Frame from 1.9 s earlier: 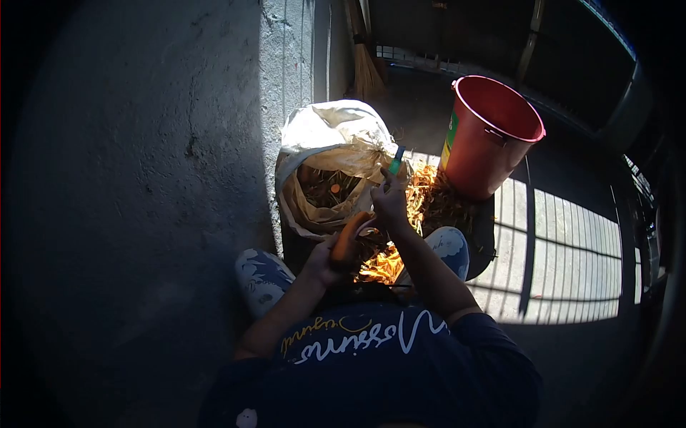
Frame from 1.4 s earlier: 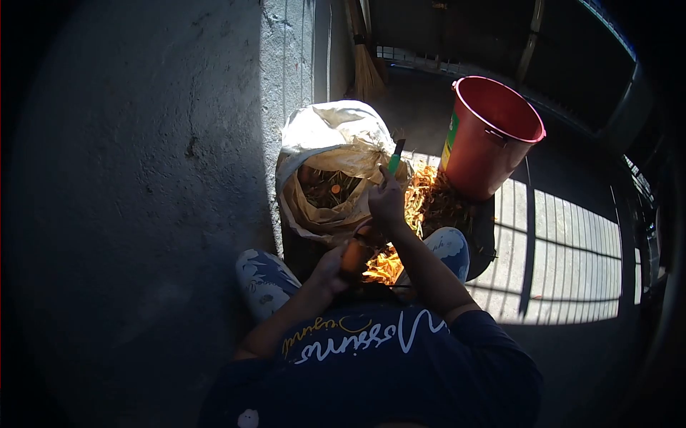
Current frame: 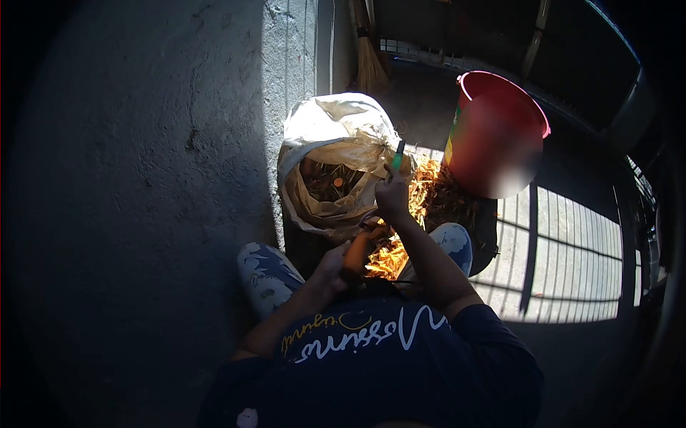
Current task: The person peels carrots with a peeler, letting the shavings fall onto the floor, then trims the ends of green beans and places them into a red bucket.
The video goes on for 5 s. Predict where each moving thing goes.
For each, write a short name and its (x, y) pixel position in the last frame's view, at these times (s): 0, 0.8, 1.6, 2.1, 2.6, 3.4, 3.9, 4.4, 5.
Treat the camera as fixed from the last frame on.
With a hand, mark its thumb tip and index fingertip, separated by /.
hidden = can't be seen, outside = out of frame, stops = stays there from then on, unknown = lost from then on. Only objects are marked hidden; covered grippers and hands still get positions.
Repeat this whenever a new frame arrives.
green-handled knife: (398, 160) (373, 162) (443, 165) (448, 180) (420, 177) (399, 182) (371, 198) (366, 210) (350, 233)
purple vegetable peeler: (375, 221) (355, 241) (404, 216) (415, 227) (412, 232) (402, 226) (387, 254) (387, 266) (392, 264)
carrot: (357, 251) (351, 237) (351, 260) (343, 278) (343, 278) hidden hidden hidden hidden
carrot: hidden hidden hidden hidden hidden hidden (347, 210) (306, 206) (330, 225)
left hand: (347, 239)/(363, 243) (346, 232)/(360, 231) (324, 245)/(330, 240) (324, 235)/(328, 233) (318, 183)/(316, 180) (323, 171)/(319, 157) (335, 217)/(334, 196) (326, 212)/(317, 207) (339, 235)/(332, 226)
right hand: (381, 184)/(385, 168) (360, 196)/(364, 176) (421, 183)/(430, 169) (432, 194)/(440, 181) (416, 192)/(415, 187) (392, 192)/(395, 193) (361, 215)/(361, 209) (361, 226)/(362, 220) (357, 243)/(358, 239)

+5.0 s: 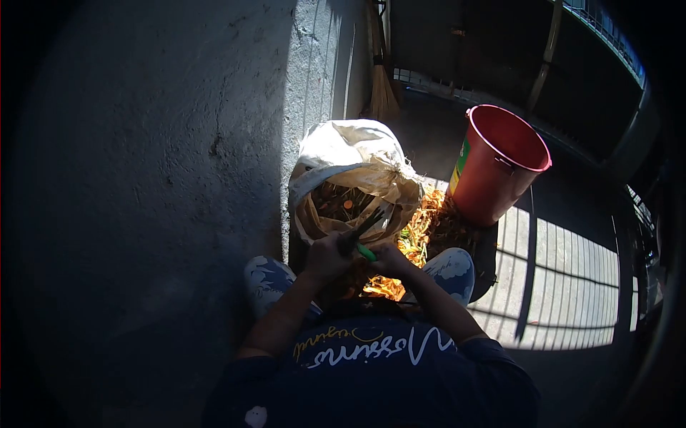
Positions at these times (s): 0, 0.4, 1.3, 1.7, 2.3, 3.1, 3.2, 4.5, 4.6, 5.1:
green-handled knife: (363, 250) (382, 236) (358, 249) (397, 208) (384, 179) (399, 185) (390, 185) (412, 185) (399, 188) (426, 179)
purple vegetable peeler: (400, 283) (402, 283) (401, 271) (400, 265) (363, 250) (368, 247) (364, 258) (376, 240) (368, 252) (391, 229)
carrot: (347, 241) (347, 247) (339, 247) (336, 254) (359, 249) (358, 253) (360, 257) (360, 254) (359, 250) (370, 265)
left hand: (355, 251)/(349, 242) (359, 257)/(354, 235) (350, 251)/(345, 242) (335, 237)/(345, 238) (353, 238)/(368, 236) (356, 243)/(370, 244) (359, 242)/(373, 243) (358, 244)/(372, 245) (354, 245)/(369, 245) (362, 256)/(377, 261)
right hand: (369, 260)/(370, 256) (372, 249)/(375, 249) (361, 256)/(366, 261) (388, 220)/(392, 224) (366, 203)/(391, 176) (382, 208)/(399, 186) (372, 213)/(388, 186) (392, 203)/(402, 188) (379, 212)/(388, 195) (403, 197)/(410, 181)

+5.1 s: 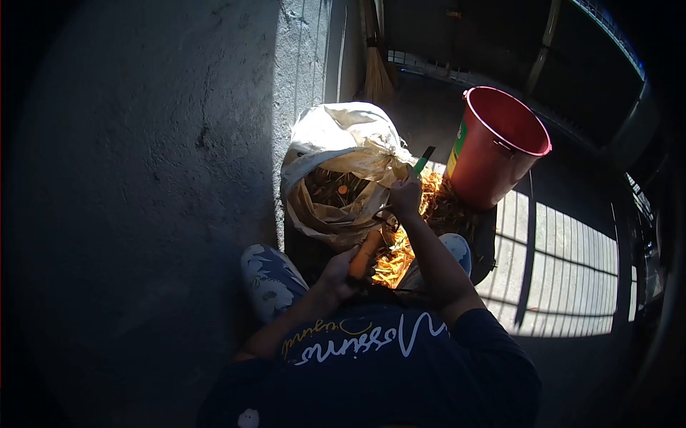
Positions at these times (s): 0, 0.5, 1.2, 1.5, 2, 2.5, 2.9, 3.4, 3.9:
green-handled knife: (421, 164) (396, 163) (426, 163) (394, 173) (393, 175) (392, 171) (416, 169) (381, 181) (417, 172)
purple vegetable peeler: (386, 216) (364, 237) (392, 216) (366, 244) (363, 239) (368, 250) (380, 227) (363, 255) (385, 228)
carrot: (364, 255) (360, 255) (364, 255) (357, 243) (358, 256) (363, 258) (355, 249) (360, 259) (353, 251)
right hand: (397, 182)/(405, 165) (378, 192)/(383, 171) (406, 179)/(414, 163) (377, 200)/(384, 182) (380, 199)/(382, 183) (376, 199)/(382, 179) (399, 188)/(405, 172) (368, 208)/(372, 187) (401, 191)/(407, 176)

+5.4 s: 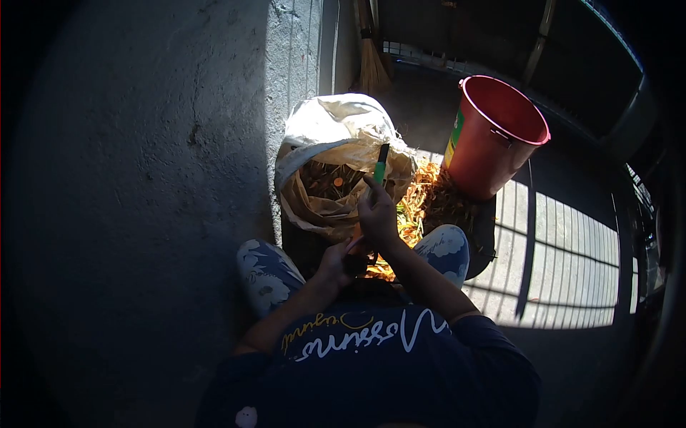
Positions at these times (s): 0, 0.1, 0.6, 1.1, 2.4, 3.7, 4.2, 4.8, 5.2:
green-handled knife: (381, 168) (379, 171) (423, 163) (418, 160) (393, 160) (379, 168) (416, 170) (380, 167) (381, 173)
purple vegetable peeler: (359, 246) (359, 246) (391, 223) (388, 223) (378, 232) (355, 241) (385, 219) (357, 241) (360, 245)
left hand: (349, 239)/(363, 240) (352, 238)/(366, 239) (353, 241)/(363, 250) (357, 245)/(365, 248) (361, 264)/(359, 242) (346, 232)/(361, 230) (355, 244)/(371, 247) (346, 235)/(359, 235) (348, 236)/(363, 237)
right hand: (363, 197)/(368, 180) (363, 199)/(366, 182) (404, 182)/(409, 168) (399, 180)/(404, 165) (381, 187)/(382, 170) (361, 197)/(369, 175) (398, 185)/(405, 170) (365, 199)/(368, 176) (367, 200)/(372, 183)

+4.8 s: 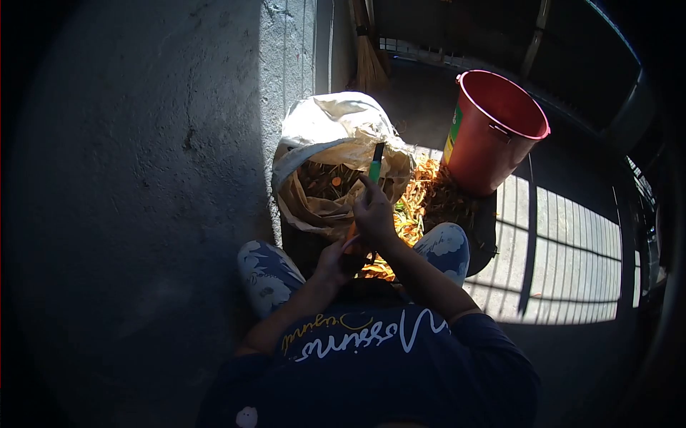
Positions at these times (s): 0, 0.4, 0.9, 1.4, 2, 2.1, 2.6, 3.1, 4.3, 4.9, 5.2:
green-handled knife: (375, 167) (377, 173) (396, 164) (407, 163) (379, 174) (406, 167) (388, 170) (426, 165) (436, 170) (436, 162) (424, 155)
purple vegetable peeler: (354, 243) (358, 246) (367, 231) (375, 223) (359, 246) (375, 227) (361, 243) (389, 221) (394, 222) (395, 220) (391, 226)
carrot: (352, 243) (354, 247) (354, 250) (350, 243) (354, 250) (356, 254) (355, 241) (359, 254) (357, 252) (360, 254) (365, 252)
left hand: (343, 236)/(357, 236) (346, 237)/(361, 238) (347, 239)/(362, 242) (342, 237)/(356, 240) (349, 236)/(363, 236) (346, 242)/(361, 246) (343, 236)/(358, 236) (347, 247)/(362, 252) (346, 245)/(360, 251) (353, 251)/(360, 244) (360, 257)/(366, 245)
right hand: (360, 200)/(364, 177) (363, 201)/(368, 183) (379, 192)/(386, 174) (390, 185)/(396, 168) (367, 202)/(370, 183) (388, 186)/(394, 169) (372, 198)/(375, 179) (408, 177)/(415, 159) (414, 187)/(422, 173) (414, 180)/(420, 165) (403, 183)/(408, 165)

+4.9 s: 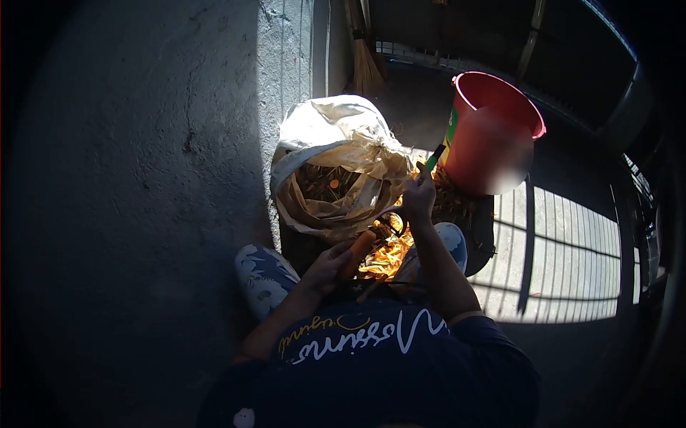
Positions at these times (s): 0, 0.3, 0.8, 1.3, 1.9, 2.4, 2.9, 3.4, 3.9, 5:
green-handled knife: (432, 162) (420, 155) (416, 157) (419, 163) (410, 171) (359, 208) (373, 230) (363, 245) (345, 204) (418, 207)
purple vegetable peeler: (392, 219) (389, 226) (386, 229) (400, 225) (398, 234) (389, 256) (404, 252) (386, 262) hidden (426, 232)
carrot: (358, 254) (363, 251) (360, 251) (352, 247) (347, 243) (355, 244) (360, 236) (347, 242) (343, 239) (369, 242)
left hand: (351, 251)/(359, 244) (358, 256)/(364, 245) (361, 265)/(357, 250) (361, 260)/(352, 245) (356, 252)/(354, 245) (344, 241)/(356, 242) (338, 230)/(364, 239) (358, 249)/(347, 230) (343, 243)/(334, 220) (313, 213)/(316, 208)
right hand: (411, 180)/(416, 166) (400, 183)/(404, 166) (396, 184)/(400, 165) (404, 186)/(406, 170) (397, 193)/(399, 179) (363, 217)/(359, 216) (374, 211)/(364, 227) (359, 227)/(349, 242) (337, 252)/(341, 228) (423, 203)/(417, 202)

